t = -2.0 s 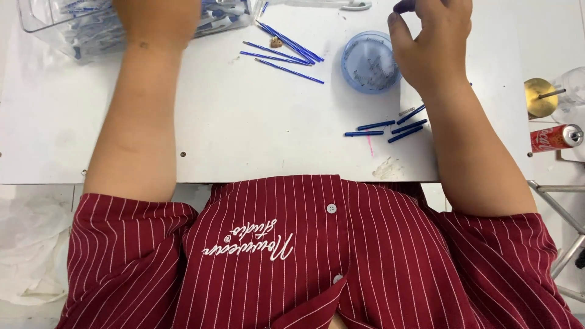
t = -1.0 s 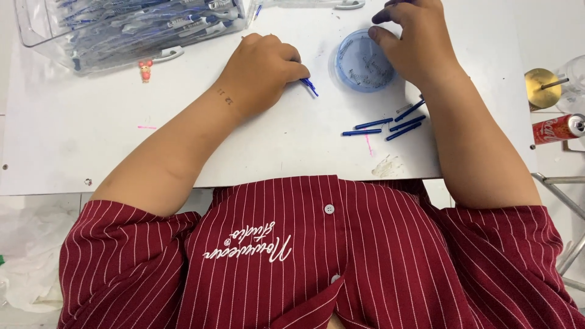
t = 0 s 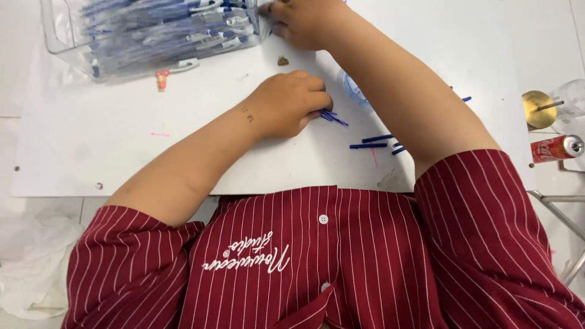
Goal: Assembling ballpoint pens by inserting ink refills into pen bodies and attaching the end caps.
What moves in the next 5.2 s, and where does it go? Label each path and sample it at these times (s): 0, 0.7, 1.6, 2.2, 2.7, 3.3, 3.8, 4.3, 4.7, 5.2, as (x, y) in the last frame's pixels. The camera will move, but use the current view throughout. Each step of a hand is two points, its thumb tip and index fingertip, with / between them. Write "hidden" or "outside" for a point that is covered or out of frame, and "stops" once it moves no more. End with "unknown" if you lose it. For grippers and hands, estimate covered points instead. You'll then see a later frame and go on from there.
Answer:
bunch of blue ink refills: (322, 112) (321, 114) (306, 115) stops
clear pen barrel with white clip: hidden hidden hidden (331, 73) (282, 32) (310, 35) (303, 27) (312, 33) stops
clear pen barrel with white clip: (313, 46) (294, 70) hidden hidden (339, 76) stops
clear pen barrel with white clip: hidden hidden (327, 40) (326, 46) (324, 52) stops
blue ink refill: (281, 41) (294, 58) (314, 66) stops
left hand: (318, 112)/(321, 112) (319, 116)/(319, 111) (299, 69)/(291, 64) (311, 70)/(328, 59) (278, 48)/(277, 22) (284, 52)/(285, 53) (284, 53)/(286, 50) (290, 55)/(287, 57) (291, 57)/(289, 54) (287, 51)/(287, 51)
right hand: (274, 26)/(267, 8) (312, 66)/(309, 58) (337, 52)/(335, 40) (333, 71)/(324, 51) (377, 100)/(384, 81) (363, 96)/(368, 99) (362, 93)/(359, 92) (354, 100)/(364, 88) (366, 97)/(358, 87) (358, 93)/(369, 99)

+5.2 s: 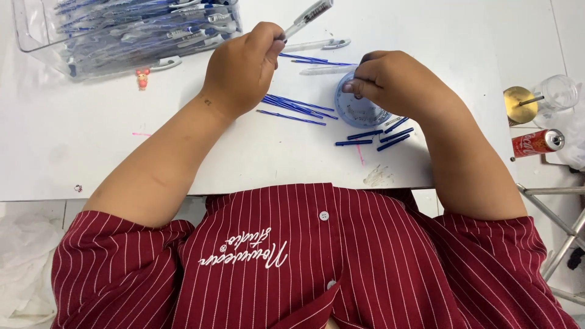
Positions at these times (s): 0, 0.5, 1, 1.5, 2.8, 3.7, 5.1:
clear pen barrel with white clip: (302, 22) (306, 28) (307, 30) (312, 43) (313, 57) (317, 55) (316, 60)
left hand: (277, 44)/(276, 44) (280, 49)/(281, 47) (283, 51)/(284, 49) (287, 61)/(288, 60) (290, 72)/(289, 67) (290, 69)/(291, 65) (288, 65)/(294, 63)
right hand: (348, 86)/(360, 93) (351, 93)/(355, 88) (359, 82)/(347, 76) (366, 79)/(352, 83) (357, 88)/(357, 84) (358, 98)/(353, 91) (366, 65)/(362, 64)

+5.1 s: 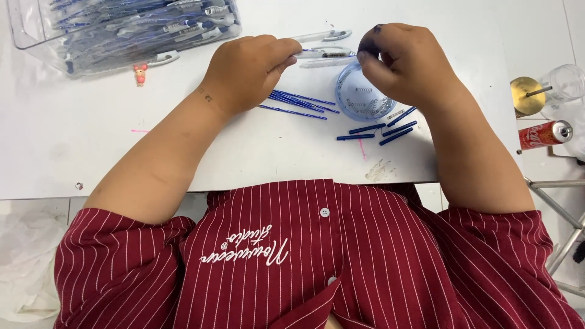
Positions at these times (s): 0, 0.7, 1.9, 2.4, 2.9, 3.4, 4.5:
clear pen barrel with white clip: (315, 53) (316, 56) (307, 31) (305, 28) (306, 33) (268, 3) (277, 13)
blue ink refill: hidden hidden hidden (301, 86) (306, 90) (362, 5) (279, 12)
left hand: (287, 59)/(293, 56) (285, 62)/(293, 60) (282, 48)/(281, 45) (280, 44)/(278, 44) (280, 49)/(280, 50) (251, 20)/(262, 13) (267, 25)/(272, 21)
right hand: (368, 57)/(363, 56) (362, 46)/(358, 49) (321, 104)/(328, 93) (325, 95)/(328, 94) (330, 99)/(333, 84) (390, 21)/(371, 10) (459, 48)/outside

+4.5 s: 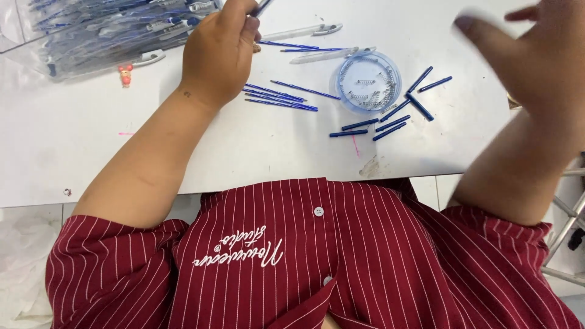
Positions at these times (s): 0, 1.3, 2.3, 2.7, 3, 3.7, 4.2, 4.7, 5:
clear pen barrel with white clip: (261, 7) (289, 20) (299, 33) (303, 52) (310, 57) (311, 55) hidden hidden hidden
blue ink refill: (263, 6) (282, 24) (290, 35) (292, 54) (299, 58) (299, 56) hidden hidden hidden
dark blue pen end cap: hidden (377, 65) (355, 29) (348, 46) (343, 53) (343, 52) hidden hidden hidden
left hand: (251, 20)/(257, 16) (265, 39)/(266, 32) (271, 44)/(275, 39) (278, 59)/(282, 51) (285, 61)/(287, 58) (282, 60)/(281, 61) (244, 17)/(254, 5) unknown
right hand: (449, 39)/outside (378, 72)/(377, 61) (359, 31)/(363, 25) (345, 48)/(345, 46) (347, 56)/(339, 43) (355, 42)/(353, 62) outside (373, 15)/(369, 16) (360, 33)/(357, 33)

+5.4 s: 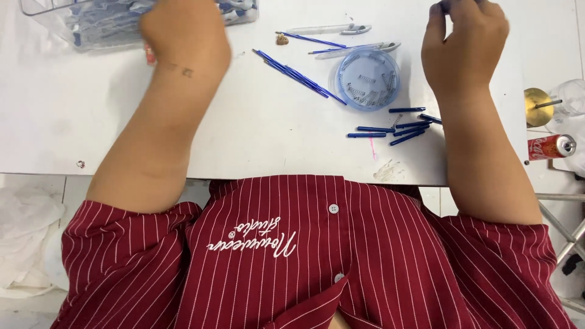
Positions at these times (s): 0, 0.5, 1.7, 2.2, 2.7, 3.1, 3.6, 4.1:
clear pen barrel with white clip: hidden hidden (323, 44) (328, 50) (325, 51) (319, 53) (326, 59) (328, 66)
left hand: (202, 41)/(210, 31) (250, 48)/(260, 44) (312, 57)/(308, 45) (313, 56)/(314, 49) (309, 55)/(312, 48) (308, 55)/(309, 49) (315, 63)/(313, 57) (318, 71)/(311, 70)
right hand: (442, 9)/(442, 16) (404, 25)/(407, 26) (369, 74)/(370, 61) (378, 69)/(377, 60) (378, 63)/(381, 56) (377, 63)/(380, 53) (365, 56)/(363, 50) (347, 71)/(352, 63)

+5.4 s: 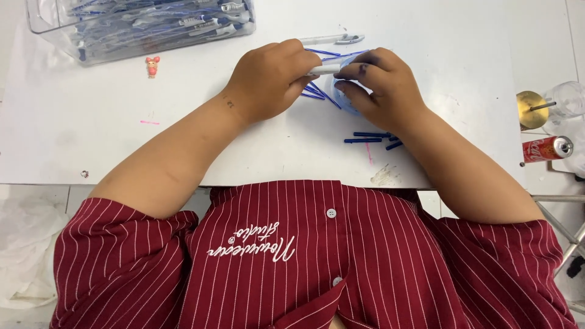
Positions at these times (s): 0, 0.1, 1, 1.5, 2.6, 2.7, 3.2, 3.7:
clear pen barrel with white clip: (319, 69) (320, 72) (322, 82) (325, 85) (308, 61) (309, 61) (301, 49) (305, 49)
blue ink refill: hidden hidden hidden (350, 87) (357, 52) (345, 56) (292, 53) (294, 56)
dark blue pen end cap: (399, 114) (399, 114) (399, 114) (399, 114) (399, 114) (399, 114) (399, 114) (373, 65)
left hand: (308, 73)/(311, 71) (310, 75)/(315, 74) (313, 80)/(320, 80) (318, 86)/(322, 83) (308, 67)/(309, 59) (309, 69)/(310, 61) (304, 58)/(286, 61) (311, 59)/(291, 62)
right hand: (341, 82)/(340, 73) (337, 87)/(342, 75) (347, 76)/(344, 75) (347, 84)/(342, 78) (391, 49)/(393, 44) (372, 63)/(369, 54) (411, 110)/(407, 105) (387, 74)/(380, 55)

